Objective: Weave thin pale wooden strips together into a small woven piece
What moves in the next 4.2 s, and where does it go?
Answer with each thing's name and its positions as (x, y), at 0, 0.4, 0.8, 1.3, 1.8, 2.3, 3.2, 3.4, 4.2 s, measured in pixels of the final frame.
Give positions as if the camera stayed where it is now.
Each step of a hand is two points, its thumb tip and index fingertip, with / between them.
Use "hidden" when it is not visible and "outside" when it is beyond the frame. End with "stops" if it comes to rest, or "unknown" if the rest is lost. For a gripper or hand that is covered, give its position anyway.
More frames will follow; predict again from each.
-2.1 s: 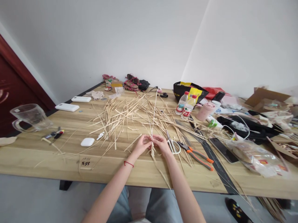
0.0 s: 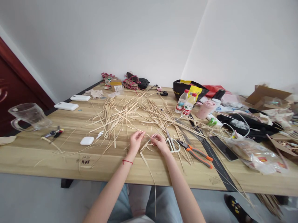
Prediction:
left hand: (145, 134)/(145, 133) (146, 135)/(146, 134) (148, 137)/(148, 135) (153, 143)/(155, 142) (149, 139)/(149, 138) (151, 142)/(151, 143) (148, 141)/(147, 141) (151, 142)/(150, 143) (149, 140)/(147, 140)
right hand: (150, 138)/(151, 137) (151, 138)/(151, 137) (152, 137)/(152, 136) (154, 137)/(153, 135) stops

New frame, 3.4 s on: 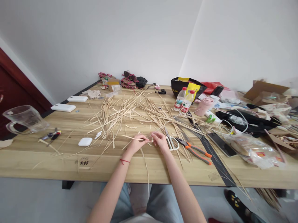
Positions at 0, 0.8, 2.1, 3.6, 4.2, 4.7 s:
small woven piece of pale wooden strips: (149, 141) (149, 140) (143, 133) (144, 137) (144, 138) (140, 137)
left hand: (149, 141)/(149, 142) (147, 139)/(146, 140) (147, 137)/(145, 130) (144, 132)/(147, 133) (145, 133)/(147, 135) (141, 131)/(143, 132)
right hand: (152, 134)/(151, 135) (152, 134)/(151, 135) (158, 132)/(157, 127) (149, 138)/(147, 137) (147, 139)/(144, 137) (145, 141)/(144, 141)

